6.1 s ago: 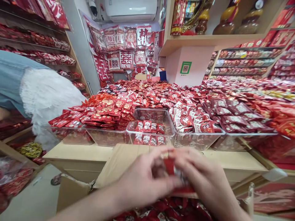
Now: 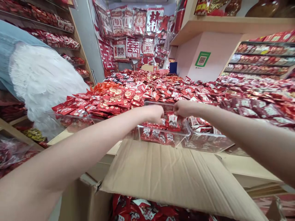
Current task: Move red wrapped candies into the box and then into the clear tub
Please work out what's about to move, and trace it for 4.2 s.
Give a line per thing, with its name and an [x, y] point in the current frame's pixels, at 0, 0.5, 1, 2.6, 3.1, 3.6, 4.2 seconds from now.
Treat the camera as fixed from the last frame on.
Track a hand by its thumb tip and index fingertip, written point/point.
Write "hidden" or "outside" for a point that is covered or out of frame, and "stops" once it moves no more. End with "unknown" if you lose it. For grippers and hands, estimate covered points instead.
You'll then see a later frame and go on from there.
bunch of red wrapped candies: [170, 121] [162, 123] [165, 124] [164, 127] [164, 125] [164, 123] [162, 122]
single red wrapped candy: hidden hidden hidden hidden hidden [166, 102] [200, 137]
left hand: [162, 122]/[162, 122] [161, 134]/[158, 134] [159, 132]/[160, 127] unknown

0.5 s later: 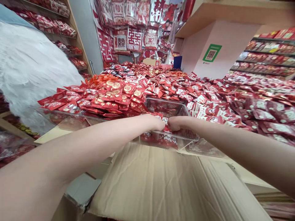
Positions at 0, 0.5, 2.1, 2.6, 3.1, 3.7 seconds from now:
bunch of red wrapped candies: [165, 123] [168, 124] [166, 126] [167, 125] [167, 123] [172, 127]
single red wrapped candy: hidden hidden hidden hidden [171, 100] [224, 151]
left hand: [164, 135]/[160, 135] [161, 133]/[163, 127] unknown

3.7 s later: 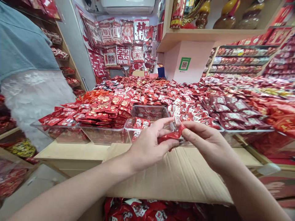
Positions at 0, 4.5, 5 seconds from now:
left hand: [178, 141]/[175, 120] [151, 128]/[150, 125] [130, 148]/[141, 143]

